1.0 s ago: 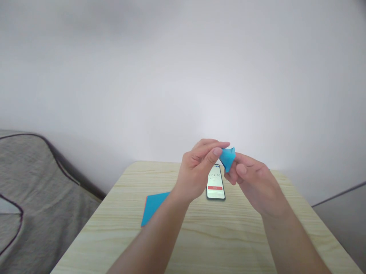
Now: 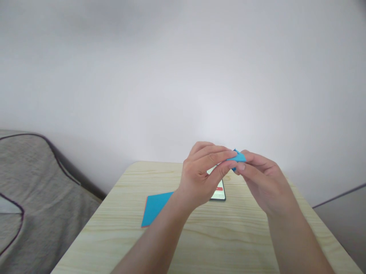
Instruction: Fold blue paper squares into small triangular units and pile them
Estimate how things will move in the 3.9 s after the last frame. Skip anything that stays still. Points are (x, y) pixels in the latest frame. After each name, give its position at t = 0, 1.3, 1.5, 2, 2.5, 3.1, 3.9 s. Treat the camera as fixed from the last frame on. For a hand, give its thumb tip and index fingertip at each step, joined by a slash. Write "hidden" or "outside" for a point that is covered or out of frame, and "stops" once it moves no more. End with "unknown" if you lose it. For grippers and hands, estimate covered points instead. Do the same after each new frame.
folded blue paper: (238, 158) (231, 159) (232, 157) (233, 156) (231, 157) (232, 158) (233, 161)
left hand: (235, 166)/(242, 157) (233, 168)/(233, 157) (230, 166)/(233, 165) (230, 165)/(234, 164) (226, 159)/(229, 154) (228, 158)/(224, 155) (223, 157)/(227, 157)
right hand: (237, 165)/(235, 166) (236, 159)/(235, 169) (237, 159)/(234, 167) (236, 161)/(237, 146) (238, 161)/(235, 156) (239, 160)/(242, 159) (240, 162)/(241, 160)

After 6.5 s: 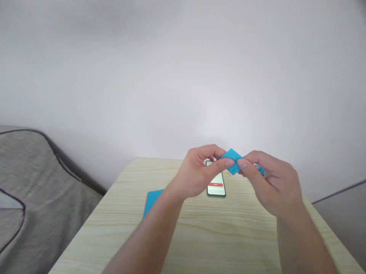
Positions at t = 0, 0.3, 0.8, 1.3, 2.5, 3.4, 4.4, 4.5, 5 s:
folded blue paper: (233, 161) (232, 163) (237, 156) (237, 167) (244, 181) (228, 244) (225, 243) (225, 245) (224, 255)
left hand: (236, 164)/(233, 166) (235, 166)/(234, 169) (236, 163)/(233, 171) (239, 168)/(224, 178) (246, 169)/(239, 182) (227, 246)/(223, 231) (222, 254)/(222, 238) (222, 256)/(223, 239) (220, 262)/(224, 259)
right hand: (241, 163)/(240, 171) (238, 166)/(237, 173) (243, 156)/(244, 165) (240, 160)/(241, 172) (242, 190)/(243, 206) (236, 258)/(230, 235) (234, 252)/(231, 242) (234, 255)/(232, 244) (233, 263)/(227, 256)

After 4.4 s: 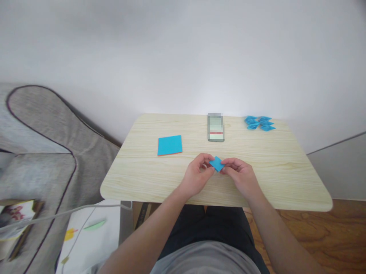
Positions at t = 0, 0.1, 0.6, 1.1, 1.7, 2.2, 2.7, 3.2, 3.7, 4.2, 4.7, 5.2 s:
folded blue paper: (217, 164) (217, 165) (216, 172) (215, 172) (214, 172) (215, 172) (215, 173) (215, 172) (220, 167) (222, 168) (217, 170) (218, 169)
left hand: (214, 169)/(215, 161) (214, 170)/(215, 162) (213, 175)/(215, 174) (210, 172)/(209, 173) (211, 169)/(207, 172) (210, 170)/(214, 166) (210, 170)/(213, 168) (210, 170)/(215, 167) (215, 167)/(216, 166) (216, 168)/(220, 167) (213, 172)/(214, 173) (213, 168)/(212, 169)
right hand: (222, 168)/(222, 164) (223, 170)/(222, 165) (222, 176)/(218, 173) (221, 173)/(221, 174) (219, 169)/(221, 172) (219, 167)/(222, 173) (221, 169)/(220, 167) (224, 171)/(221, 171) (224, 168)/(225, 163) (227, 170)/(224, 170) (224, 177)/(220, 174) (225, 171)/(226, 173)

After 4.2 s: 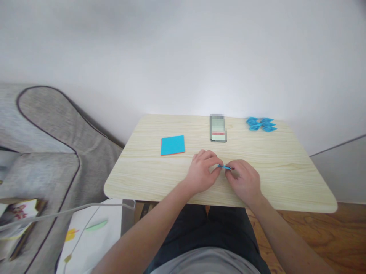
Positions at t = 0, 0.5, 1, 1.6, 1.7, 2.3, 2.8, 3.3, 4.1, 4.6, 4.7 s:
folded blue paper: (225, 167) (220, 170) (221, 169) (220, 168) (220, 167) (220, 168) (220, 169) (218, 168) (218, 163) (223, 137) (224, 129)
left hand: (219, 168)/(223, 166) (215, 171)/(217, 172) (216, 168)/(215, 169) (217, 166)/(213, 168) (217, 166)/(213, 168) (218, 166)/(213, 167) (215, 166)/(217, 161) (214, 166)/(215, 162) (214, 165)/(216, 164) (221, 135)/(222, 134) (222, 125)/(223, 125)
right hand: (230, 170)/(226, 169) (226, 176)/(223, 173) (227, 171)/(228, 172) (224, 170)/(227, 172) (225, 170)/(227, 173) (225, 170)/(227, 168) (228, 171)/(221, 166) (221, 169)/(221, 166) (223, 165)/(219, 163) (227, 134)/(223, 137) (228, 125)/(224, 128)

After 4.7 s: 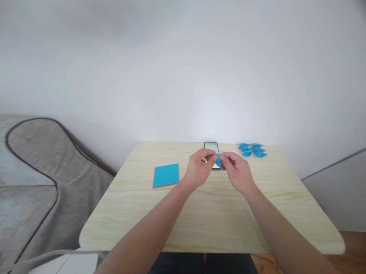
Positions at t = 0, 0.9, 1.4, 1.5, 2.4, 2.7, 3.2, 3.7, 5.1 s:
folded blue paper: (218, 161) (219, 129) (224, 130) (222, 129) (219, 128) (218, 134) (218, 136) (218, 137) (217, 139)
left hand: (216, 157)/(217, 156) (217, 127)/(216, 123) (223, 129)/(222, 123) (221, 129)/(220, 124) (216, 127)/(216, 127) (214, 132)/(218, 134) (214, 137)/(218, 140) (214, 136)/(219, 138) (217, 132)/(219, 129)
right hand: (222, 157)/(219, 159) (220, 127)/(218, 133) (219, 131)/(218, 138) (218, 131)/(216, 141) (220, 132)/(221, 139) (221, 133)/(221, 132) (223, 139)/(218, 136) (222, 136)/(219, 134) (217, 138)/(216, 134)

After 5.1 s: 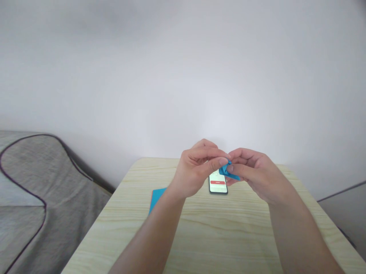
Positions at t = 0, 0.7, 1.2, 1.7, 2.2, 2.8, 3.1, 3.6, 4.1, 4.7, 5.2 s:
folded blue paper: (228, 170) (229, 161) (227, 161) (227, 158) (229, 155) (234, 149) (227, 153) (223, 156) (225, 158) (230, 156) (231, 157)
left hand: (228, 162)/(230, 158) (225, 160)/(227, 161) (222, 160)/(224, 162) (222, 161)/(221, 167) (223, 158)/(226, 159) (226, 158)/(229, 146) (216, 155)/(223, 149) (220, 158)/(228, 153) (220, 160)/(228, 153) (229, 157)/(227, 156) (228, 158)/(227, 160)
right hand: (228, 168)/(225, 161) (231, 159)/(232, 160) (228, 159)/(232, 163) (227, 159)/(231, 166) (229, 157)/(233, 164) (233, 148)/(230, 152) (225, 157)/(224, 155) (230, 155)/(223, 154) (231, 158)/(225, 154) (230, 159)/(227, 159) (231, 159)/(228, 159)

